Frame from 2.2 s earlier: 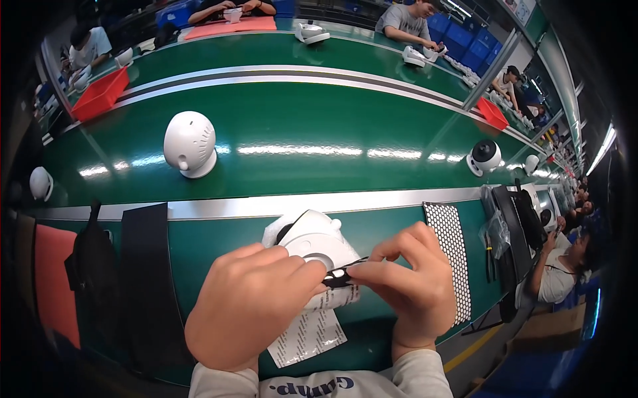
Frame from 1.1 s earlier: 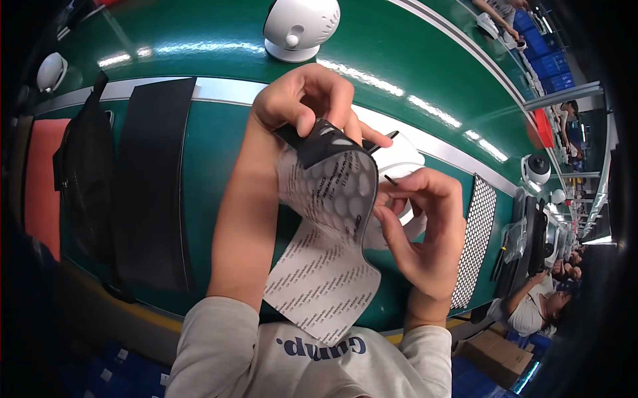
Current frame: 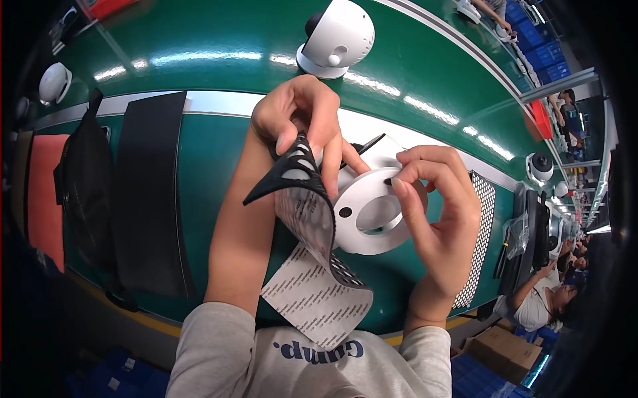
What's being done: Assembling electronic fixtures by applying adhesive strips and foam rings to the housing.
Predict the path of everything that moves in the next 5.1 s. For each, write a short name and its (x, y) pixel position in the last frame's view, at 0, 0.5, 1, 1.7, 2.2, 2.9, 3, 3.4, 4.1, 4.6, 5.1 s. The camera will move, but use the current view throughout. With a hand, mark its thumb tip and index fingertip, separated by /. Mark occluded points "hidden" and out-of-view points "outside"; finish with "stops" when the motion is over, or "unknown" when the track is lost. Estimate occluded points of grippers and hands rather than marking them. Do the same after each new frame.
black dotted adhesive pad sheet with printed backing: (311, 229) (337, 242) (367, 272) (358, 281) (334, 304) (336, 299) (337, 302) (345, 302) (346, 297) (341, 290) (346, 313)
white dome camera with ring base: (374, 199) (374, 199) (374, 199) (374, 199) (374, 199) (374, 199) (374, 199) (374, 199) (374, 199) (374, 199) (387, 212)
small round black pad: (389, 182) hidden hidden hidden (407, 199) (407, 199) (407, 199) (407, 199) (407, 199) (407, 199) hidden
small round black pad: hidden hidden hidden hidden (404, 260) (389, 261) (390, 265) (391, 259) (390, 259) (390, 259) hidden
small round black pad: hidden hidden hidden hidden (426, 227) (402, 225) (405, 228) (403, 246) (420, 232) (416, 224) hidden
left hand: (264, 144)/(304, 147) (348, 190)/(357, 172) (385, 256)/(403, 222) (390, 223)/(387, 205) (296, 286)/(311, 281) (325, 290)/(344, 277) (327, 293)/(347, 278) (335, 296)/(349, 277) (333, 292)/(348, 276) (332, 284)/(344, 269) (306, 295)/(321, 283)
right hand: (405, 186)/(410, 177) (403, 193)/(424, 173) (428, 243)/(454, 229) (424, 249)/(431, 225) (407, 258)/(433, 229) (393, 257)/(413, 228) (395, 261)/(416, 231) (395, 257)/(412, 241) (427, 237)/(429, 230) (423, 229)/(439, 203) (376, 251)/(389, 236)

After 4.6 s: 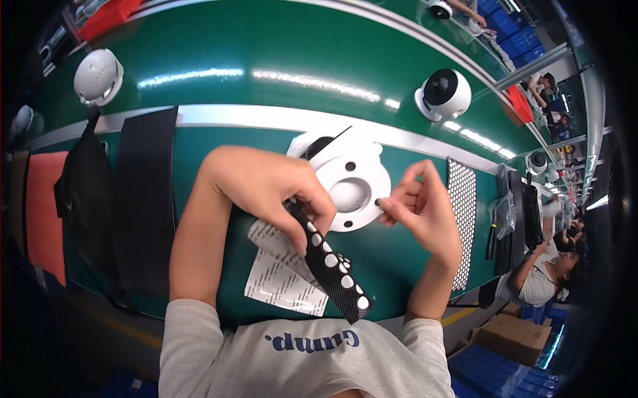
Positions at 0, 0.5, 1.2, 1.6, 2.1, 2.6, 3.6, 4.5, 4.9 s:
black dotted adhesive pad sheet with printed backing: (309, 261) (319, 287) (319, 263) (322, 260) (322, 258) (331, 237) (273, 230) (292, 231) (285, 226)
white dome camera with ring base: (349, 179) (362, 197) (371, 59) (382, 69) (532, 138) stops
left hand: (299, 255)/(310, 241) (276, 264)/(290, 254) (280, 227)/(285, 217) (282, 226)/(291, 213) (301, 197)/(299, 178) (327, 194)/(332, 156) (254, 148)/(255, 139) (252, 156)/(260, 154) (273, 154)/(271, 153)
right hand: (385, 205)/(399, 181) (341, 226)/(353, 214) (361, 100)/(360, 91) (365, 102)/(362, 98) (326, 198)/(340, 169) (358, 198)/(375, 185) (297, 174)/(321, 157) (300, 187)/(325, 171) (306, 166)/(328, 159)

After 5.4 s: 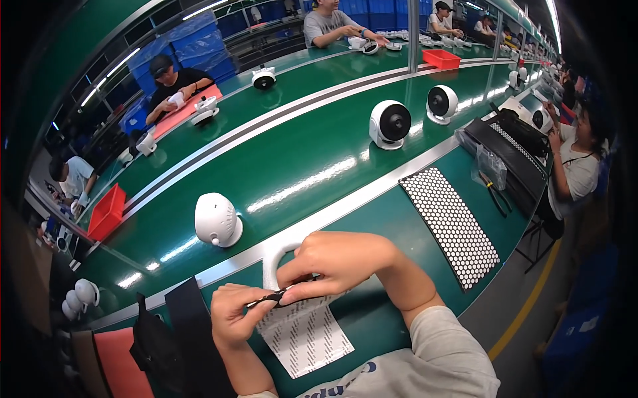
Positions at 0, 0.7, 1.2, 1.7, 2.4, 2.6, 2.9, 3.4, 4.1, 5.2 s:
black dotted adhesive pad sheet with printed backing: (299, 326) (289, 339) (296, 349) (280, 365) (306, 337) (306, 335) (308, 336) (308, 336) (304, 337) (298, 326)
left hand: (273, 302)/(273, 294) (260, 323)/(252, 309) (259, 354)/(256, 330) (264, 357)/(263, 359) (292, 327)/(285, 324) (300, 336)/(293, 333) (310, 345)/(302, 337) (312, 376)/(310, 367) (312, 385)/(311, 376) (296, 357)/(296, 348)
right hand: (290, 301)/(298, 291) (270, 322)/(281, 316) (275, 344)/(286, 338) (286, 362)/(306, 345) (309, 332)/(330, 312) (319, 335)/(333, 321) (332, 341)/(344, 325) (334, 371)/(349, 350) (349, 368)/(350, 359) (326, 345)/(336, 334)

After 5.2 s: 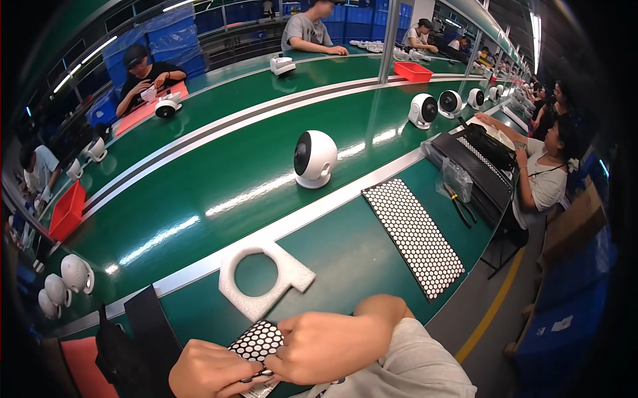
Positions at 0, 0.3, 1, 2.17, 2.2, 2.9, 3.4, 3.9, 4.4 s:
left hand: (258, 383)/(258, 374) (259, 376)/(256, 367) (253, 355)/(253, 347) (253, 341)/(239, 339) (246, 343)/(232, 342) (242, 343)/(238, 340) (246, 344)/(246, 337) (263, 335)/(251, 321) (267, 336)/(257, 326)
right hand: (289, 370)/(299, 358) (290, 365)/(298, 354) (281, 349)/(290, 336) (267, 334)/(276, 325) (261, 335)/(269, 327) (274, 334)/(279, 328) (275, 337)/(281, 331) (269, 339)/(288, 319) (287, 320)/(295, 300)

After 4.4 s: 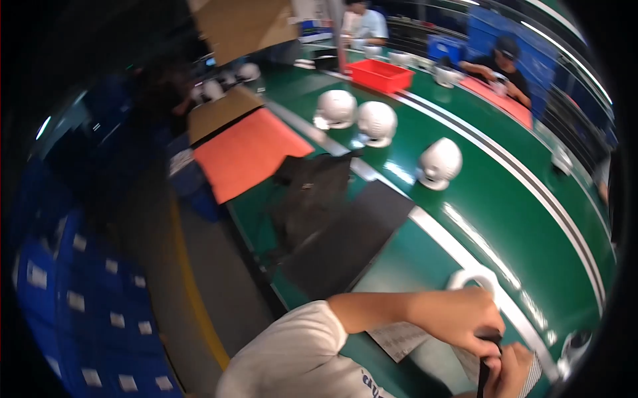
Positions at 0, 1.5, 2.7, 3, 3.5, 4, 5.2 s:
black dotted adhesive pad sheet with printed backing: (439, 343) (454, 349) (402, 309) (392, 301) (407, 317) (431, 306) (428, 289)
white dome camera with ring base: (376, 122) (376, 122) (376, 122) (407, 150) (443, 180) (449, 299) (426, 296)
left hand: (488, 354)/(485, 342) (434, 370)/(451, 367) (421, 301)/(422, 298) (382, 279)/(387, 277) (399, 285)/(399, 280) (416, 297)/(420, 289) (419, 303)/(425, 293)
right hand: (489, 358)/(496, 354) (436, 386)/(453, 382) (407, 200)/(414, 186) (382, 184)/(399, 180) (432, 180)/(438, 184) (487, 313)/(479, 297) (431, 311)/(432, 294)

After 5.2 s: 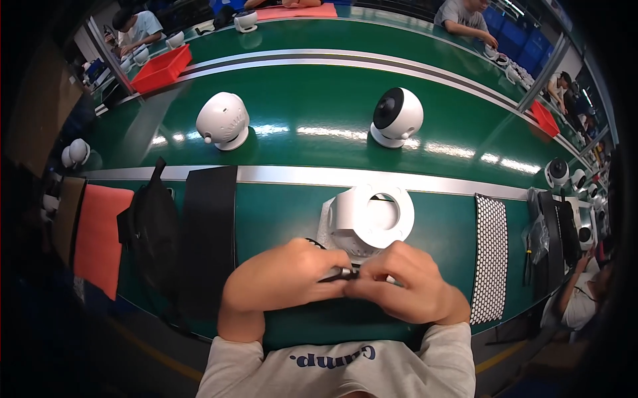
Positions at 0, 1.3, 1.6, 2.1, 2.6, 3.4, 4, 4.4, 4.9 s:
black dotted adhesive pad sheet with printed backing: (344, 272) (228, 233) (216, 232) (201, 231) (187, 224) (177, 241) (166, 233) (145, 213) (145, 211)
small round black pad: hidden (343, 186) (278, 187) stops
small round black pad: hidden hidden (381, 192) (364, 199) (352, 195) (331, 190) stops
left hand: (347, 290)/(345, 274) (298, 275)/(283, 260) (277, 282)/(268, 266) (260, 278)/(252, 259) (236, 263)/(232, 245) (180, 246)/(174, 232) (170, 243)/(161, 229) (154, 258)/(155, 243) (166, 248)/(165, 231)
right hand: (367, 290)/(352, 283) (323, 200)/(309, 173) (337, 186)/(338, 183) (314, 191)/(314, 189) (306, 209)/(292, 173) (197, 243)/(199, 231) (180, 238)/(166, 221) (192, 219)/(190, 208) (195, 214)/(189, 198)

